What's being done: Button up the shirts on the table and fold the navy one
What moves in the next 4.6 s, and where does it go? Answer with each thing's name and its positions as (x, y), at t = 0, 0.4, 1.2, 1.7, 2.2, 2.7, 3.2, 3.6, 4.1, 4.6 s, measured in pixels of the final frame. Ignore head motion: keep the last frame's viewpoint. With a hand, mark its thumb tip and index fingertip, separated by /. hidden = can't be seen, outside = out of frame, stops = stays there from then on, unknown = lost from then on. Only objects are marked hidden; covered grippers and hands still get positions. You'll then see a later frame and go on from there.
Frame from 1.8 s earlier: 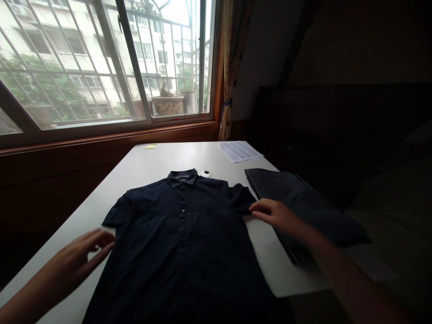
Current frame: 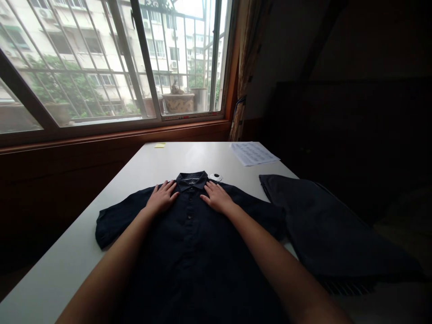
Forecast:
navy short-sleeved button-up shirt: (188, 253) (188, 248) (188, 242) (184, 241) stops
left hand: (178, 194)/(176, 184) (160, 188)/(158, 180) (163, 179)/(161, 179) (158, 178)/(159, 176) (192, 185)/(195, 180) (246, 238)/(249, 217) (239, 220)/(246, 213) (223, 196)/(227, 187) (220, 195)/(222, 184) (216, 194)/(218, 184)
right hand: (200, 195)/(203, 186) (221, 187)/(221, 179) (221, 178)/(222, 177) (227, 180)/(232, 182) (251, 199)/(250, 196) (262, 197)/(259, 189) (267, 193)/(263, 183) (262, 208)/(255, 201) (260, 238)/(256, 218) (267, 223)/(267, 211)

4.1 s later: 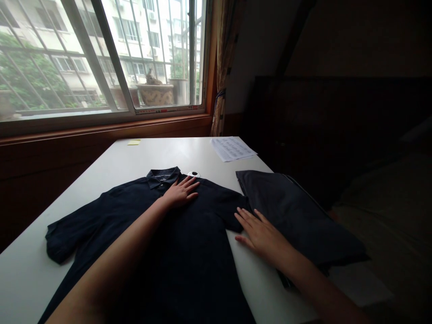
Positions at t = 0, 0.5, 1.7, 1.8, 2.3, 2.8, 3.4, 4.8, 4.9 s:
navy short-sleeved button-up shirt: (159, 248) (157, 249) (155, 250) (155, 251) (152, 255) (155, 255) (156, 252) (156, 246) (154, 247)
left hand: (197, 195)/(200, 183) (193, 194)/(196, 184) (213, 242)/(220, 219) (220, 259)/(228, 230) (213, 248)/(222, 246) (192, 188)/(190, 182) (195, 184)/(193, 174) (207, 190)/(208, 178) (206, 190)/(208, 178)
right hand: (236, 237)/(232, 216) (242, 221)/(242, 208) (238, 201)/(241, 198) (238, 195)/(240, 195) (226, 183)/(225, 180) (183, 233)/(176, 219) (215, 234)/(212, 226) (213, 256)/(204, 231) (213, 263)/(204, 235)

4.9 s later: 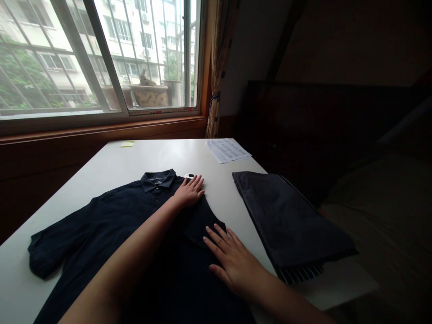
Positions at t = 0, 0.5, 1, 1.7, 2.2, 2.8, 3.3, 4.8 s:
navy short-sleeved button-up shirt: (151, 253) (151, 256) (152, 257) (154, 255) (154, 256) (154, 253) (154, 256) (154, 266)
left hand: (204, 192)/(205, 180) (208, 211)/(211, 195) (206, 200)/(203, 186) (195, 183)/(191, 175) (192, 179)/(191, 170) (200, 199)/(197, 186) (201, 200)/(199, 186) (202, 197)/(205, 183)
right hand: (212, 267)/(203, 239) (215, 272)/(208, 241) (215, 275)/(208, 243) (218, 276)/(209, 245) (225, 264)/(215, 241) (223, 261)/(212, 239) (224, 260)/(213, 240) (221, 268)/(210, 246)

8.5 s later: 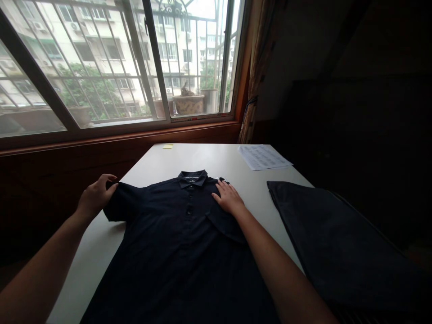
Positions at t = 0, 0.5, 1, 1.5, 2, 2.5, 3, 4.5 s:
left hand: (118, 185)/(114, 179) (163, 193)/(169, 183) (137, 223)/(144, 214) (135, 231)/(139, 223) (132, 232)/(138, 225) (131, 238)/(141, 229) (131, 237)/(138, 235) (165, 215)/(170, 203)

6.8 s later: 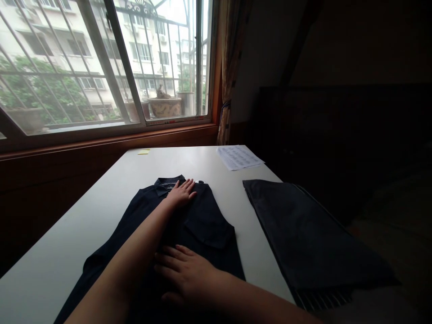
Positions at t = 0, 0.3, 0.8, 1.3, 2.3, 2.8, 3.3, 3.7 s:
left hand: (196, 193)/(197, 182) (198, 200)/(202, 188) (199, 197)/(202, 185) (202, 202)/(212, 193) (205, 205)/(211, 193) (204, 207)/(207, 195) (142, 201)/(141, 191) (121, 233)/(118, 217)

